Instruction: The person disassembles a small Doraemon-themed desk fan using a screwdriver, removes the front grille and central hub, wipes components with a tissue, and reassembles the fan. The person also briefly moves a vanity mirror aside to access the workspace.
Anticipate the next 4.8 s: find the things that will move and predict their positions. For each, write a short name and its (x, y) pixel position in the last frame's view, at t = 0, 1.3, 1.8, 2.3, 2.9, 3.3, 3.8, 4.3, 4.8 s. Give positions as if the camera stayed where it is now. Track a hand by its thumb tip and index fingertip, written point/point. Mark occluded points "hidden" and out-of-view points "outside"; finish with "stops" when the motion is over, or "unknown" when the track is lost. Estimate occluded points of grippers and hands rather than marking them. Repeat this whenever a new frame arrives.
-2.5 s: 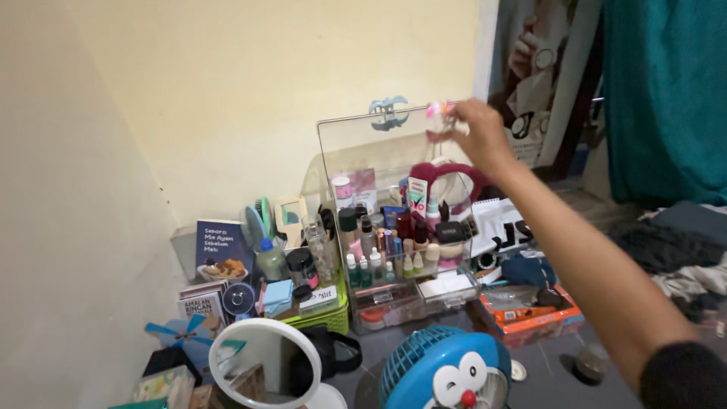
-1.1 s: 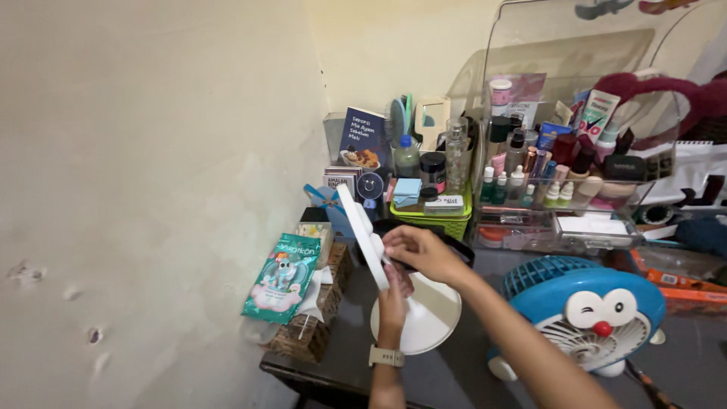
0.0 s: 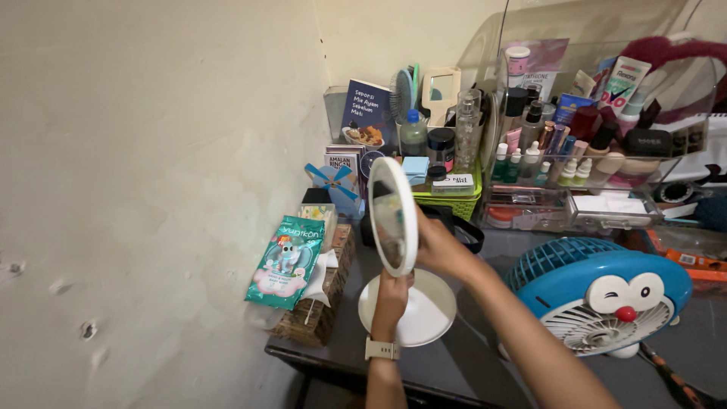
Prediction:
round white mirror head: (392, 216) (411, 213) (437, 129) (370, 178) (360, 196) (367, 196) stops
white mirror stand with round base: (408, 307) (408, 306) (413, 302) (397, 303) (390, 296) (400, 297) (434, 303) stops
blue Doraemon desk fan: (596, 299) (596, 299) (596, 299) (596, 299) (596, 299) (596, 299) (596, 299) (596, 299) (602, 318)
small white fan hub: hidden hidden hidden hidden hidden hidden (628, 353) (628, 353) (629, 329)
left hand: (408, 267)/(413, 265) (409, 258)/(413, 249) (383, 255)/(401, 266) (378, 255)/(394, 265) (374, 258)/(390, 261) (406, 261)/(411, 261) (434, 276)/(431, 264) (523, 311)/(516, 290) (532, 279)/(525, 283)
right hand: (403, 256)/(398, 211) (436, 205)/(424, 205) (461, 119)/(451, 126) (369, 162)/(370, 166) (353, 176)/(362, 185) (395, 188)/(398, 183) outside (715, 320)/(690, 298) (696, 303)/(668, 301)

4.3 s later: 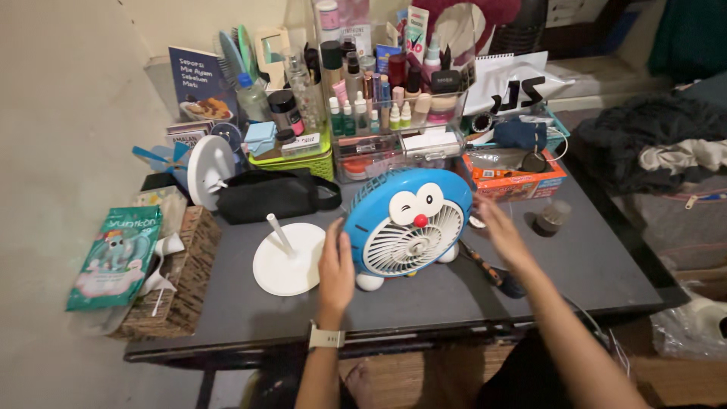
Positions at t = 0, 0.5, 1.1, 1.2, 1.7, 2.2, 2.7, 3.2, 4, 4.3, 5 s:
blue Doraemon desk fan: (408, 227) (408, 224) (397, 223) (395, 223) (394, 240) (406, 265) (413, 277) (403, 256) stops
orange and black screwdriver: (483, 265) (483, 265) (483, 265) (483, 265) (492, 242) (503, 212) (439, 218) (454, 214) (460, 242) (460, 241) (454, 243)
small white fan hub: (418, 245) (413, 226) (403, 221) (400, 222) (397, 234) (412, 257) (420, 271) (411, 250) stops
left hand: (343, 236)/(341, 221) (339, 206)/(341, 212) (349, 216)/(334, 220) (345, 220)/(333, 227) (343, 237)/(332, 250) (363, 278)/(347, 295) (384, 305)/(332, 282) (420, 267)/(401, 208) (413, 272)/(405, 236) stops
right hand: (482, 206)/(473, 195) (470, 196)/(459, 201) (483, 215)/(484, 208) (490, 230)/(488, 225) (481, 254)/(486, 249) (498, 218)/(494, 202) (441, 222)/(444, 205) (463, 210)/(463, 199) (457, 256)/(469, 217) (455, 257)/(463, 218) (449, 260)/(451, 220)

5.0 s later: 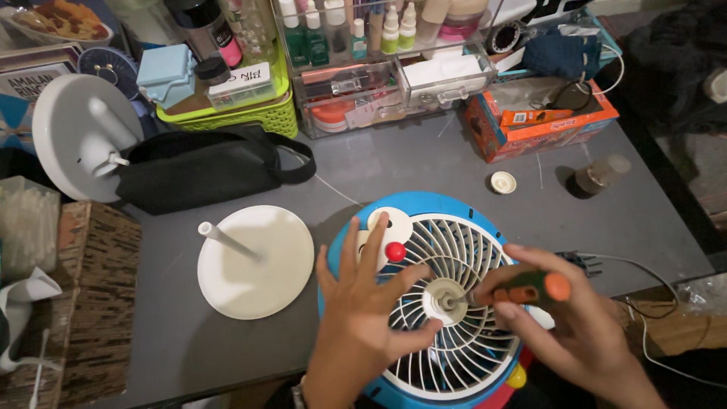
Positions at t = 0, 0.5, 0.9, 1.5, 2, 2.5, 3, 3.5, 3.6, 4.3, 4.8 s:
orange and black screwdriver: (517, 292) (510, 314) (506, 297) (504, 302) (505, 297) (504, 287) (407, 363) (409, 384) (396, 379) (504, 245) (497, 255)
small white fan hub: (445, 301) (444, 298) (444, 299) (444, 298) (442, 299) (442, 300) (434, 295) (426, 289) (428, 288) (429, 292) (431, 293)
left hand: (437, 328)/(427, 274) (445, 318)/(429, 285) (446, 317)/(432, 286) (445, 319)/(432, 286) (443, 317)/(432, 287) (442, 318)/(430, 287) (421, 310)/(427, 261) (428, 300)/(418, 273) (426, 304)/(417, 274) (433, 303)/(422, 277) (434, 305)/(420, 274)
right hand: (502, 313)/(511, 249) (477, 349)/(486, 300) (503, 328)/(529, 267) (533, 328)/(538, 297) (509, 322)/(524, 291) (500, 308)/(528, 253) (430, 313)/(416, 288) (434, 349)/(422, 306) (434, 346)/(422, 305) (488, 253)/(468, 250) (466, 270)/(460, 261)

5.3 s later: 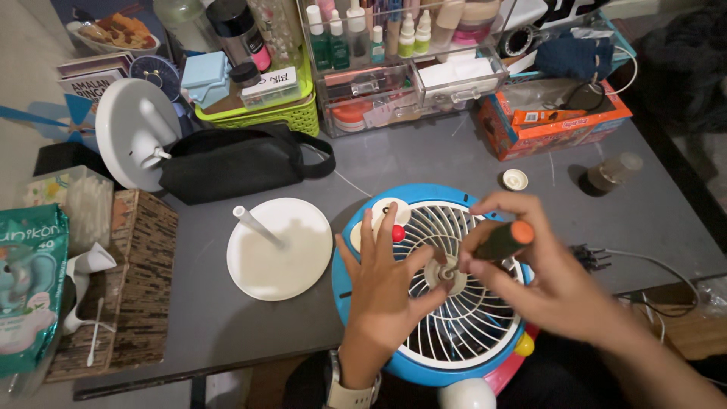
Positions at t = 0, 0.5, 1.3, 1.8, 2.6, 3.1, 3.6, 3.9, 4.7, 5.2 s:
orange and black screwdriver: (496, 243) (476, 250) (468, 247) (470, 253) (473, 239) (510, 231) (477, 279) (478, 282) (499, 267) (486, 275)
small white fan hub: (446, 275) (445, 275) (445, 277) (444, 275) (444, 275) (445, 275) (437, 275) (438, 277) (447, 262) (437, 252)
left hand: (450, 289)/(438, 259) (452, 290)/(441, 262) (451, 291)/(442, 261) (451, 289)/(440, 258) (450, 292)/(440, 258) (450, 288)/(441, 264) (453, 291)/(434, 264) (444, 298)/(435, 267) (439, 281)/(437, 266) (431, 262)/(433, 249)
right hand: (477, 269)/(485, 212) (487, 259)/(487, 216) (487, 250)/(470, 217) (481, 278)/(482, 223) (477, 248)/(463, 220) (516, 244)/(505, 224) (455, 293)/(439, 265) (457, 295)/(443, 265) (467, 276)/(455, 249) (451, 270)/(444, 243)

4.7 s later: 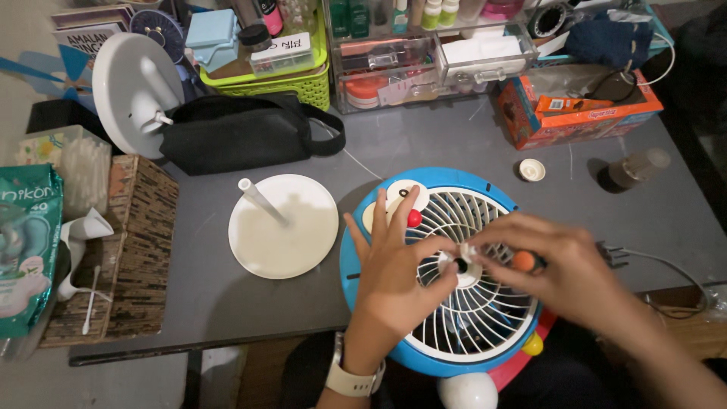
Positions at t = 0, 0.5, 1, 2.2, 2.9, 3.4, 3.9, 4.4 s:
orange and black screwdriver: (524, 261) (510, 267) (534, 232) (531, 211) (269, 199) (251, 149) (358, 145) (698, 218)
small white fan hub: (465, 252) (455, 242) (460, 240) (459, 206) (204, 254) (214, 248) (216, 243) (252, 247)
left hand: (455, 271)/(453, 255) (447, 251)/(450, 237) (454, 252)/(445, 244) (453, 221)/(447, 188) (204, 264)/(190, 246) (211, 254)/(202, 238) (215, 253)/(205, 237) (250, 247)/(246, 237)
right hand: (484, 268)/(474, 239) (470, 261)/(465, 232) (477, 247)/(466, 233) (487, 202)/(467, 204) (314, 218)/(311, 205) (284, 131)/(293, 140) (382, 134)/(376, 136) (315, 144)/(309, 123)

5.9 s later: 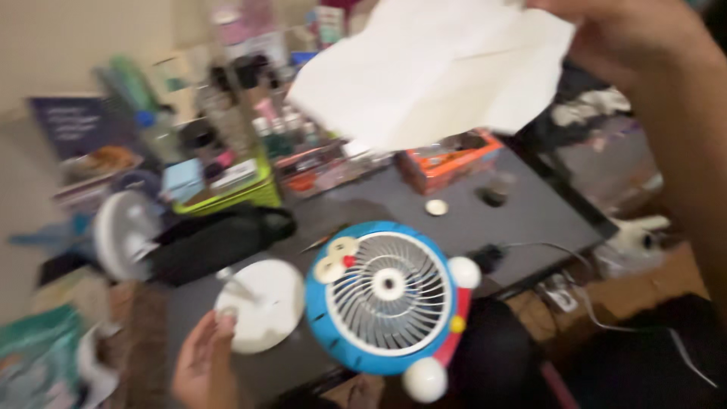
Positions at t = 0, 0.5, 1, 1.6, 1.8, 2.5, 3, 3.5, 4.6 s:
small white fan hub: (227, 317) (469, 288) (698, 316) outside outside outside outside outside (417, 202)
white tissue sheet: (432, 74) (641, 207) (705, 282) outside outside outside outside outside hidden
left hand: (226, 326)/(212, 316) (462, 297)/(455, 273) (692, 321)/(684, 297) outside outside outside (688, 247)/(671, 245) outside (383, 253)/(383, 254)
right hand: (535, 16)/(525, 6) (704, 229)/(697, 218) outside outside/(726, 319) outside outside outside outside (420, 205)/(412, 197)

